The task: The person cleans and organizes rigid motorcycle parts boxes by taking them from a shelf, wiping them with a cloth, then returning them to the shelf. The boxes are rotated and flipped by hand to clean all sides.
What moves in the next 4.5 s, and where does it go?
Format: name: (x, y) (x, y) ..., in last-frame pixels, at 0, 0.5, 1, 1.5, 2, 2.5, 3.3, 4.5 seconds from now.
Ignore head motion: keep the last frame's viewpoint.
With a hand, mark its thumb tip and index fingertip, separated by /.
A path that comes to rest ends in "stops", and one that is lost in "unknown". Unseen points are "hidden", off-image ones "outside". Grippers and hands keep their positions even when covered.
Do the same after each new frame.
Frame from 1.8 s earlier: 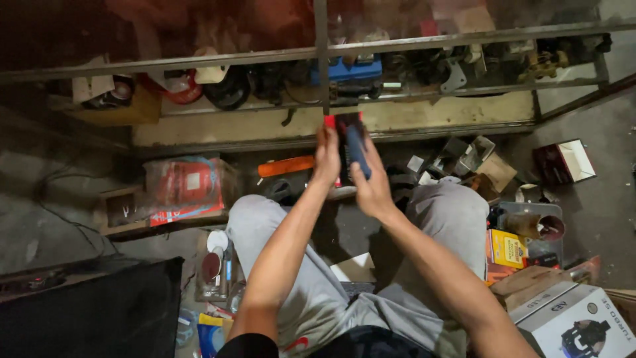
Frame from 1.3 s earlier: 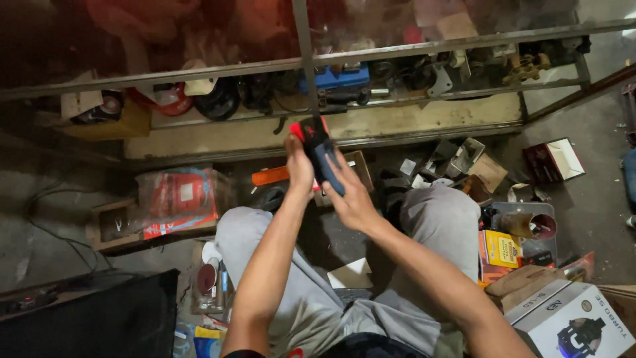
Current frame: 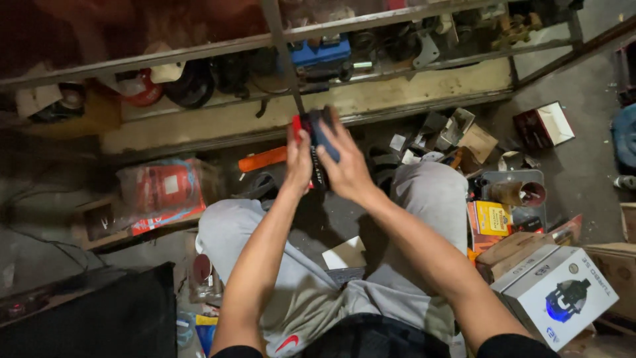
red and black parts box: (313, 150) (295, 133) (304, 140) (323, 153) (276, 131) (280, 128) (303, 131) (339, 154)
dark blue cloth: (326, 137) (310, 151) (316, 137) (342, 116) (312, 155) (332, 135) (350, 119) (375, 109)
left hand: (301, 131)/(299, 116) (278, 123)/(280, 114) (280, 125)/(295, 116) (321, 142)/(316, 119) (267, 119)/(264, 108) (259, 120)/(278, 111) (279, 121)/(308, 114) (322, 130)/(338, 126)
right hand: (317, 151)/(319, 120) (309, 170)/(304, 140) (309, 161)/(304, 130) (339, 115)/(332, 106) (321, 176)/(303, 147) (328, 137)/(328, 121) (361, 119)/(347, 105) (376, 115)/(367, 101)

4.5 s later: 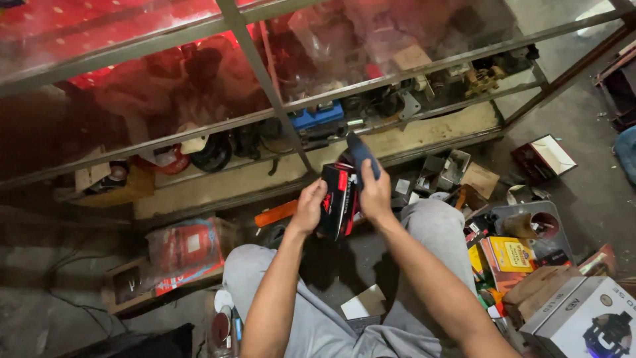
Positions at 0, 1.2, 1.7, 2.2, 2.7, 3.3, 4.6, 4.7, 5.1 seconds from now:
red and black parts box: (338, 201) (325, 194) (299, 171) (303, 175) (318, 183) (318, 194) (335, 202) (323, 199) (319, 193)
dark blue cloth: (362, 159) (348, 173) (315, 191) (328, 197) (325, 184) (326, 187) (350, 162) (338, 174) (333, 183)
left hand: (321, 181)/(335, 177) (309, 177)/(313, 174) (277, 173)/(289, 165) (294, 168)/(307, 167) (302, 176)/(316, 174) (307, 185)/(322, 181) (324, 193)/(329, 182) (310, 189)/(316, 181) (305, 188)/(307, 179)
right hand: (362, 163)/(355, 154) (351, 174)/(344, 158) (315, 210)/(306, 187) (339, 181)/(327, 176) (327, 194)/(325, 167) (328, 194)/(328, 170) (351, 169)/(344, 162) (339, 182)/(336, 173) (329, 185)/(328, 174)

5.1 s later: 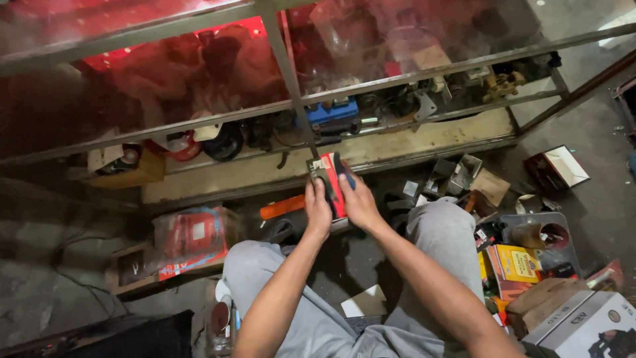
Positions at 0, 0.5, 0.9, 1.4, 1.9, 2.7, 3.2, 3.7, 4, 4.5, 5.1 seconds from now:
red and black parts box: (329, 186) (332, 175) (340, 173) (363, 196) (312, 163) (330, 192) (343, 200) (342, 205) (341, 206) (325, 196) (336, 201)
dark blue cloth: (345, 176) (353, 204) (364, 195) (381, 151) (324, 183) (344, 178) (358, 168) (364, 166) (366, 169) (346, 185) (355, 173)
left hand: (316, 180)/(318, 171) (330, 183)/(306, 166) (327, 176)/(317, 158) (355, 189)/(356, 173) (301, 168)/(309, 160) (323, 172)/(329, 167) (333, 180)/(350, 180) (333, 184)/(344, 178) (338, 188)/(345, 178) (317, 179)/(324, 174) (327, 181)/(332, 175)
right hand: (341, 179)/(340, 167) (368, 175)/(347, 175) (374, 166)/(354, 166) (389, 153)/(375, 146) (325, 208)/(316, 190) (345, 188)/(341, 167) (355, 180)/(353, 159) (359, 178)/(359, 154) (369, 175)/(361, 158) (343, 199)/(344, 171) (350, 188)/(350, 161)

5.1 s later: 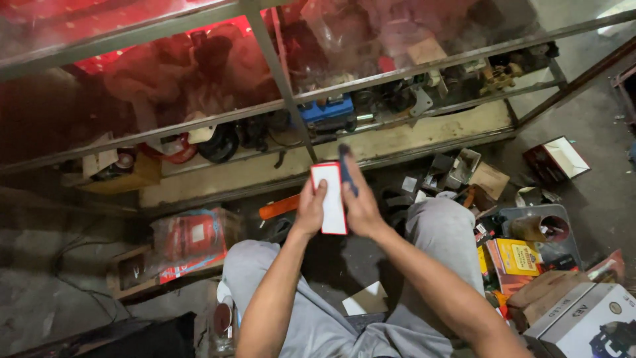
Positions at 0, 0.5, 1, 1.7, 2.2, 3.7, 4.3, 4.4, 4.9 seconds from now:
red and black parts box: (330, 199) (333, 198) (291, 184) (313, 190) (326, 195) (339, 199) (296, 179) (293, 176) (289, 177)
dark blue cloth: (347, 171) (343, 173) (326, 198) (334, 185) (347, 179) (362, 171) (320, 197) (319, 196) (325, 199)
left hand: (319, 180)/(325, 173) (329, 181)/(322, 165) (270, 173)/(286, 163) (291, 177)/(310, 161) (316, 180)/(331, 172) (332, 184)/(342, 177) (278, 174)/(297, 169) (274, 173)/(295, 168) (288, 169)/(288, 162)
right hand: (341, 186)/(342, 158) (339, 187)/(336, 160) (322, 206)/(315, 182) (332, 196)/(332, 167) (335, 187)/(343, 156) (366, 162)/(358, 156) (312, 220)/(304, 197) (311, 220)/(302, 199) (322, 196)/(322, 171)

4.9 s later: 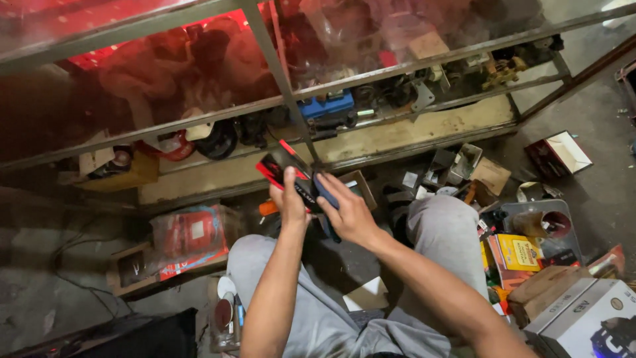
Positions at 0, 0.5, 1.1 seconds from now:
red and black parts box: (290, 177) (297, 176) (351, 202)
dark blue cloth: (326, 200) (328, 187) (364, 162)
left hand: (289, 169)/(289, 162) (292, 177)/(295, 168) (343, 189)/(340, 177)
right hand: (323, 197)/(323, 172) (329, 183)/(321, 168) (370, 157)/(362, 140)

